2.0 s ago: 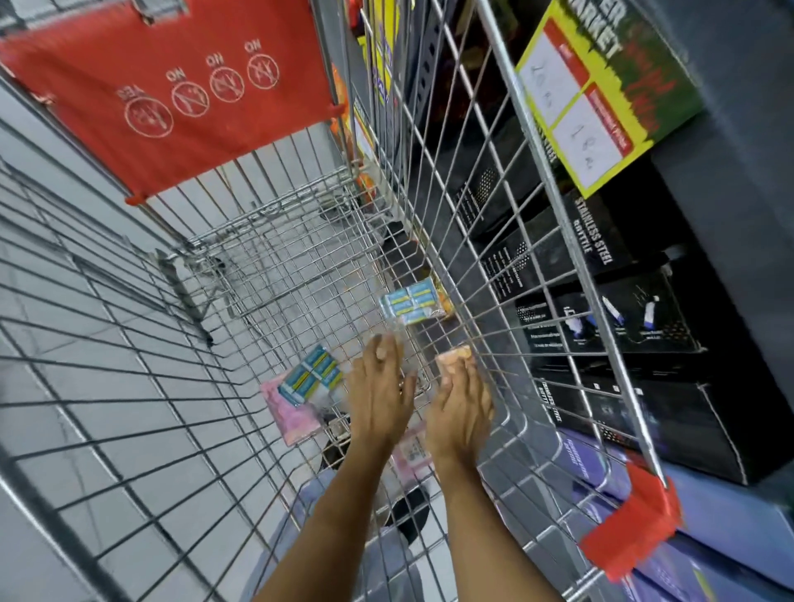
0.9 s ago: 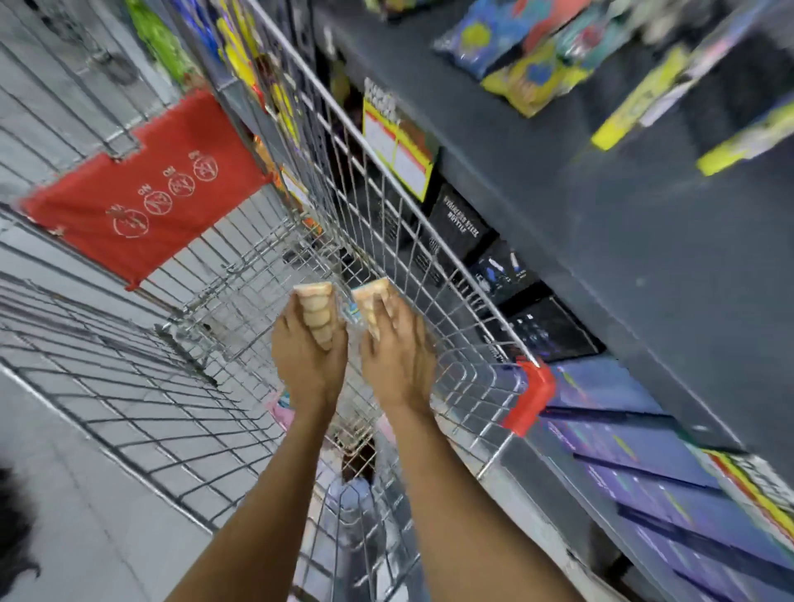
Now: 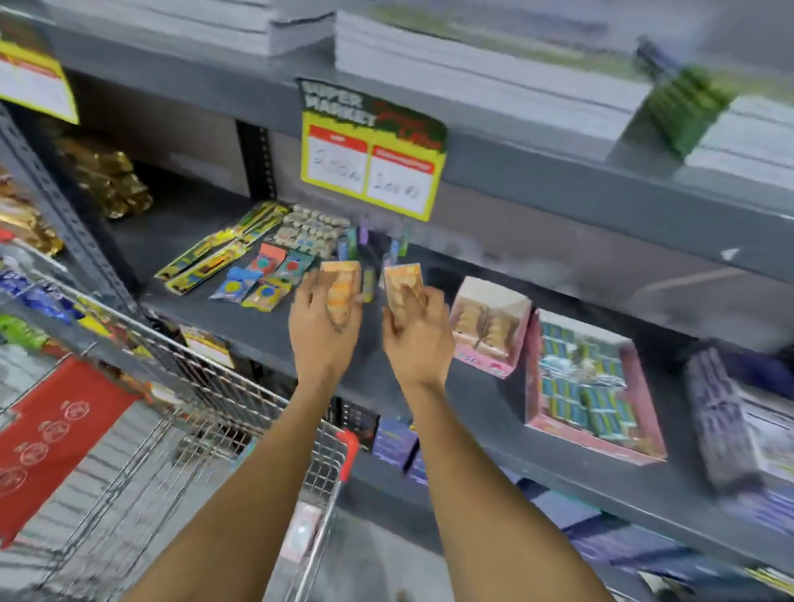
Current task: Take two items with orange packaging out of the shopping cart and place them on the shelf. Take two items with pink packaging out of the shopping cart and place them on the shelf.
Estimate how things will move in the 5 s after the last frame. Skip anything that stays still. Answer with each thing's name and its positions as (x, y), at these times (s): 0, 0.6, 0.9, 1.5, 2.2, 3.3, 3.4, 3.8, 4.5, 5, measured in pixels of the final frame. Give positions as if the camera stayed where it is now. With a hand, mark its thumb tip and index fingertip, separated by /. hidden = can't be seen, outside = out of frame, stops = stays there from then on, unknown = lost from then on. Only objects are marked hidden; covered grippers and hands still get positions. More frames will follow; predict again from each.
orange eraser pack: (340, 290) (474, 318) stops
orange eraser pack: (404, 289) (508, 333) (502, 331) stops
pink eraser pack: (197, 599) (197, 599) (197, 599) (197, 599) (197, 599) (194, 591) (201, 596) (236, 562) (237, 546) (242, 530)
pink eraser pack: (301, 531) (301, 531) (301, 531) (301, 531) (301, 531) hidden hidden (255, 530) (268, 498) (283, 485)
teal striped eraser packet: (203, 562) (203, 562) (203, 562) (203, 562) (203, 562) (203, 562) (203, 562) (202, 538) (193, 537) (193, 537)
left hand: (363, 297)/(339, 277) (489, 318)/(478, 307) (460, 327)/(459, 312) (448, 316)/(448, 293) (178, 411)/(167, 391) (259, 532)/(221, 535) (229, 566)/(183, 598) (209, 580)/(186, 591) (251, 544)/(226, 533) (257, 525)/(234, 506)
right hand: (396, 315)/(413, 296) (490, 341)/(511, 335) (493, 357)/(502, 343) (488, 333)/(499, 317) (247, 385)/(254, 367) (264, 566)/(271, 521) (260, 541)/(258, 514) (264, 540)/(264, 512) (274, 523)/(265, 493) (278, 511)/(283, 473)

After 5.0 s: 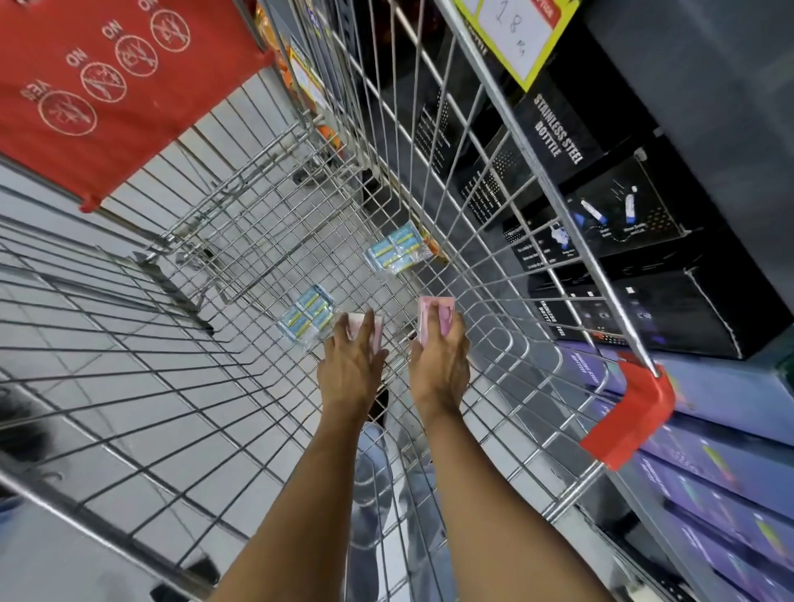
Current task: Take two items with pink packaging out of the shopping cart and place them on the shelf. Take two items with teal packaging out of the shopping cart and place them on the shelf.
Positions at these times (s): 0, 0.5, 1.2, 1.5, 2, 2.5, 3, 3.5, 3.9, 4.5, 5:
pink eraser pack: (363, 331) (348, 308) hidden hidden hidden outside stops
pink eraser pack: (435, 319) (424, 293) hidden hidden hidden hidden outside stops
left hand: (385, 346)/(364, 305) (372, 310)/(328, 278) unknown
right hand: (413, 341)/(437, 298) (401, 320)/(422, 276) unknown

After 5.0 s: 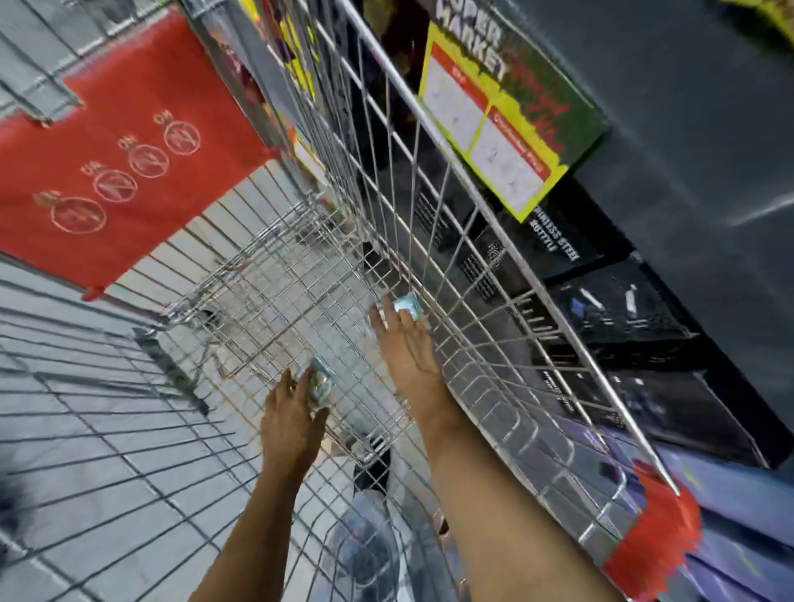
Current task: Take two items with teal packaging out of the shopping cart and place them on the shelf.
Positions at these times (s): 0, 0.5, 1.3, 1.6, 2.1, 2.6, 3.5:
teal striped eraser packet: (319, 384) (325, 383) (266, 317) hidden hidden hidden hidden
teal striped eraser packet: (402, 310) (390, 351) (398, 319) outside hidden outside hidden
left hand: (327, 406)/(303, 366) (349, 412)/(306, 368) (340, 349)/(215, 285) unknown
right hand: (392, 334)/(375, 291) (392, 374)/(389, 325) (385, 394)/(425, 313) unknown

